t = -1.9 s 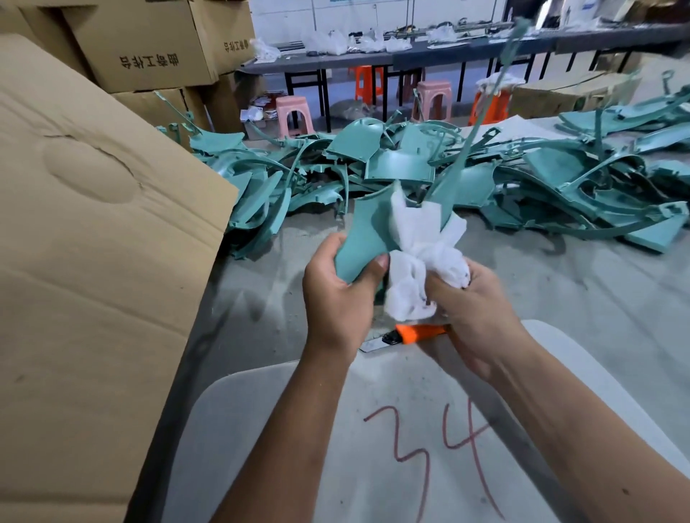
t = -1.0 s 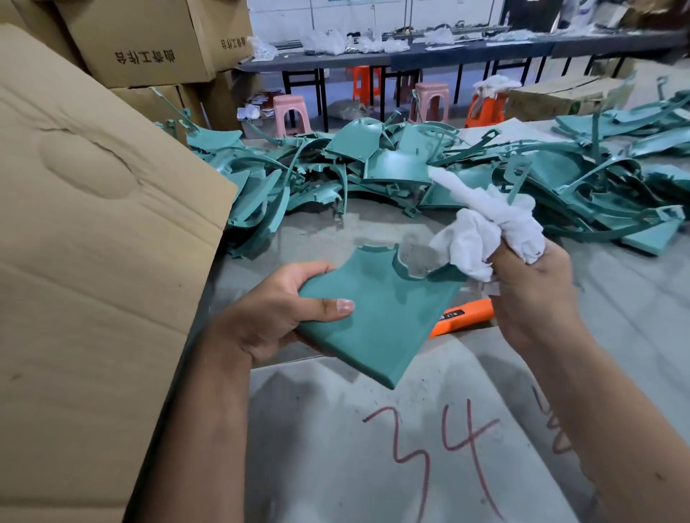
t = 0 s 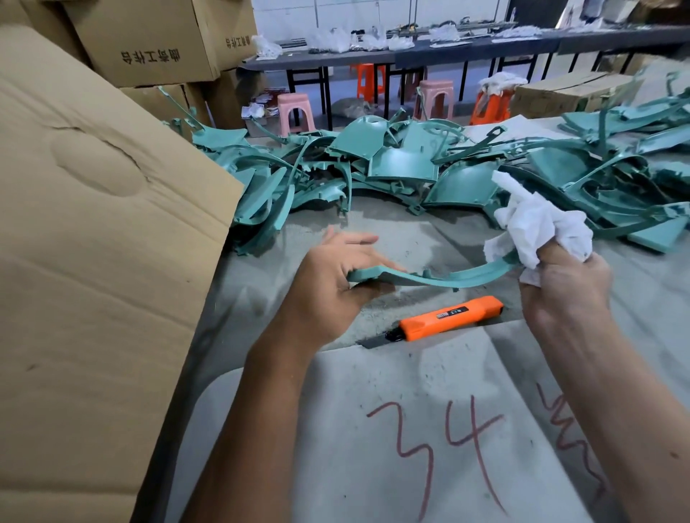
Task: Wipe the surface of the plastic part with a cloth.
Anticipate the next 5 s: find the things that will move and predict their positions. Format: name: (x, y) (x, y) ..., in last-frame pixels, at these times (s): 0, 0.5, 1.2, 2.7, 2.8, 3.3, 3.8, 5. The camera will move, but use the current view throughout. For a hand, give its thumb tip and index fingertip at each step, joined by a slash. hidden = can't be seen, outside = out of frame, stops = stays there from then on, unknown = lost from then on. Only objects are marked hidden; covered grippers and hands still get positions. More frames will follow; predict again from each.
teal plastic part: (415, 277) (366, 259) (391, 281) (399, 239) (420, 226) (411, 237) (372, 227) (386, 298)
white cloth: (537, 226) (539, 213) (459, 242) (527, 211) (543, 215) (499, 225) (476, 246) (412, 237)
left hand: (392, 282)/(399, 273) (349, 244)/(349, 225) (380, 250)/(389, 252) (380, 227)/(373, 239) (392, 239)/(395, 246) (424, 252)/(435, 276) (352, 255)/(374, 258) (358, 254)/(366, 252)
right hand: (522, 225)/(535, 219) (541, 233)/(543, 223) (430, 256)/(412, 259) (511, 221)/(495, 231) (535, 218)/(523, 214) (478, 226)/(472, 245) (471, 250)/(471, 237) (434, 247)/(408, 237)

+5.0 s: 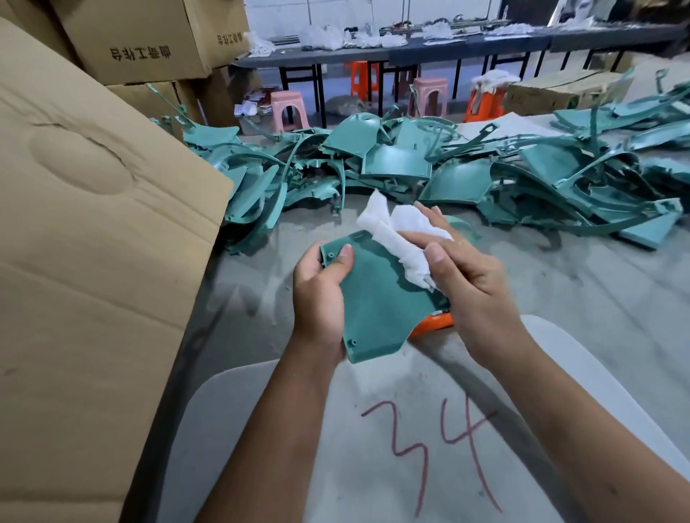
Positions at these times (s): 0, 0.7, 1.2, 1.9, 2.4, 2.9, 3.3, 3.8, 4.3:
teal plastic part: (379, 297) (360, 261) (355, 239) (377, 245) (382, 206) (392, 202) (402, 253) (386, 259) (386, 259)
white cloth: (404, 235) (422, 237) (415, 231) (456, 235) (418, 259) (435, 250) (510, 215) (482, 236) (478, 230)
left hand: (350, 252)/(359, 250) (321, 233)/(326, 231) (330, 230)/(322, 230) (382, 278)/(372, 242) (384, 233)/(386, 217) (389, 230)/(394, 205) (383, 252)/(389, 232) (368, 241)/(371, 226) (352, 231)/(347, 220)
right hand: (427, 245)/(400, 235) (424, 253)/(417, 221) (415, 250)/(403, 237) (464, 229)/(452, 271) (405, 264)/(404, 278) (439, 241)/(423, 269) (521, 216)/(493, 221) (492, 235)/(493, 226) (490, 241)/(468, 232)

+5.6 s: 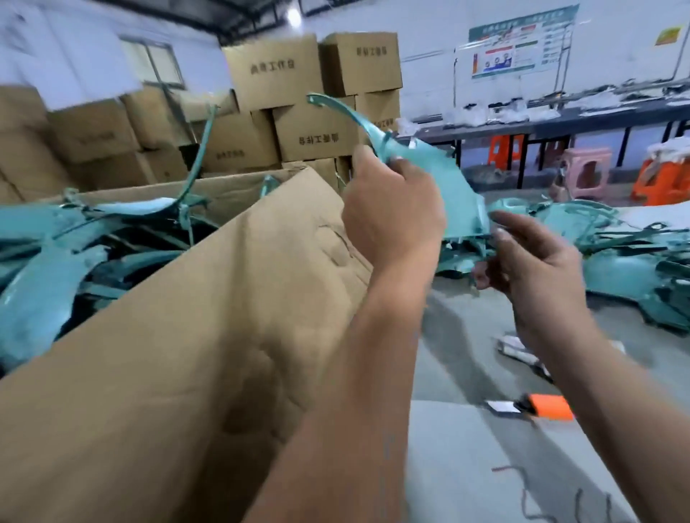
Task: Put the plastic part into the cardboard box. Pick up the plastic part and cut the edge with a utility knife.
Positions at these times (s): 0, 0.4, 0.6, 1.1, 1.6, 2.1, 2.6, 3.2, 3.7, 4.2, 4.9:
teal plastic part: (444, 194) (355, 200) (312, 203) (207, 211) (207, 211) (207, 211) (207, 211) hidden hidden hidden hidden
orange utility knife: (550, 407) (550, 407) (550, 407) (550, 407) (550, 407) (550, 407) (550, 407) (583, 353) (612, 352) (638, 366) (552, 352)
teal plastic part: hidden hidden hidden hidden hidden (443, 243) (464, 245) (458, 248) (539, 375) (553, 345) (469, 300)
teal plastic part: hidden hidden hidden hidden (393, 251) (514, 269) (548, 316) stops
right hand: (493, 235)/(489, 218) (326, 217)/(321, 204) (287, 215)/(283, 206) (369, 248)/(365, 250) (429, 301)/(425, 292) (542, 257)/(543, 252) (637, 294)/(646, 282) (568, 352)/(583, 355) (576, 332)/(584, 324) (611, 344)/(608, 337) (537, 347)/(556, 374)

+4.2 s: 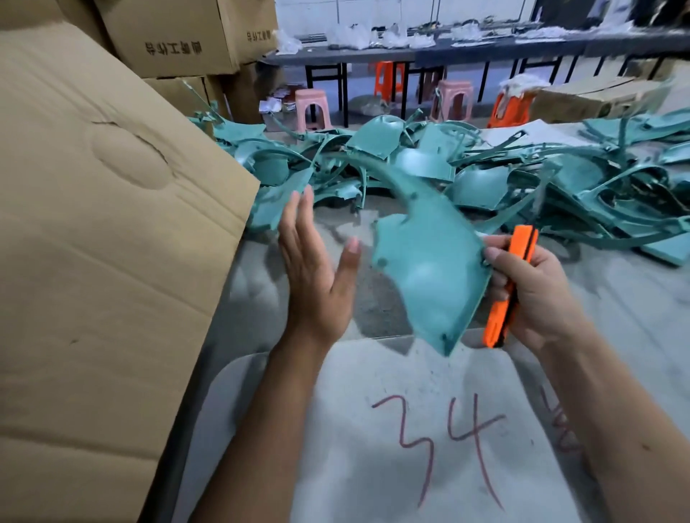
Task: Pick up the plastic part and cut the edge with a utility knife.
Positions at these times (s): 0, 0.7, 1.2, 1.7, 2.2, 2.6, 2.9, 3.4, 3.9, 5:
orange utility knife: (514, 275) (427, 274) (472, 253) (487, 248) (411, 282) (482, 245) (550, 250) (438, 277) (456, 279) (429, 282)
teal plastic part: (431, 264) (347, 226) (369, 249) (365, 250) (346, 245) (361, 247) (344, 235) (348, 281) (346, 294) (343, 300)
left hand: (350, 238)/(312, 198) (327, 236)/(316, 225) (348, 253)/(349, 247) (347, 260)/(353, 260) (327, 252)/(323, 245) (336, 252)/(337, 245) (321, 240)/(320, 225) (316, 274)/(321, 274) (315, 286)/(318, 282) (315, 293)/(314, 295)
right hand: (482, 255)/(479, 248) (415, 269)/(434, 295) (462, 243)/(468, 275) (473, 237)/(482, 269) (393, 279)/(411, 300) (465, 238)/(473, 271) (542, 231)/(534, 270) (425, 273)/(421, 279) (455, 280)/(462, 294) (424, 282)/(426, 283)

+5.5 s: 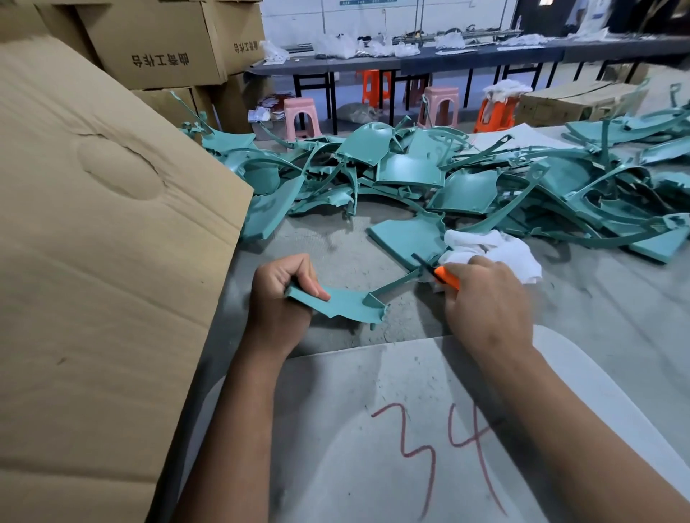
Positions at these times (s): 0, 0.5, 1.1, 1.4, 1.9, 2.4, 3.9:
orange utility knife: (445, 277) (448, 278) (417, 298) (424, 290) (470, 266) (465, 268) (409, 287)
teal plastic part: (345, 304) (344, 302) (344, 305) (342, 305) (329, 303) (324, 298) (308, 284)
left hand: (310, 294)/(312, 297) (311, 288)/(313, 295) (312, 291)/(311, 296) (309, 293)/(308, 297) (296, 288)/(298, 290) (287, 286)/(292, 287) (260, 295)/(263, 269)
right hand: (449, 283)/(443, 278) (447, 279)/(445, 281) (410, 300)/(402, 298) (425, 289)/(417, 285) (479, 273)/(472, 256) (472, 276)/(465, 262) (408, 289)/(406, 295)

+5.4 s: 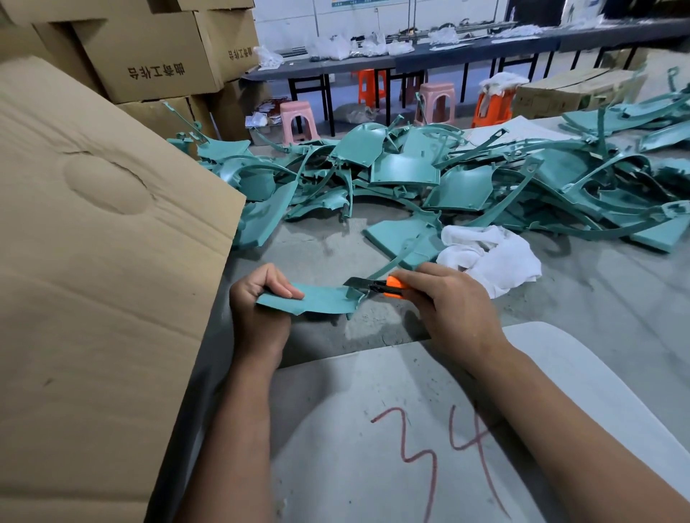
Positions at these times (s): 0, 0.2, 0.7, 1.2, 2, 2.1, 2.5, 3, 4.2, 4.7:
orange utility knife: (397, 287) (402, 297) (387, 292) (399, 296) (390, 294) (386, 292) (370, 298) (387, 279) (397, 263) (406, 264)
teal plastic part: (318, 300) (315, 304) (314, 307) (309, 306) (303, 296) (302, 296) (301, 293) (335, 280) (352, 273) (351, 270)
left hand: (283, 299)/(291, 296) (282, 296)/(289, 296) (278, 301)/(284, 296) (278, 303)/(281, 297) (263, 297)/(272, 295) (262, 297)/(275, 296) (261, 302)/(275, 297) (345, 278)/(341, 273) (356, 270)/(336, 308) (353, 271)/(341, 292)
right hand: (402, 279)/(391, 275) (408, 293)/(393, 283) (395, 289)/(381, 284) (410, 289)/(392, 283) (400, 296)/(386, 282) (395, 294)/(384, 286) (381, 301)/(369, 292) (401, 281)/(384, 267) (411, 265)/(404, 243) (415, 266)/(406, 245)

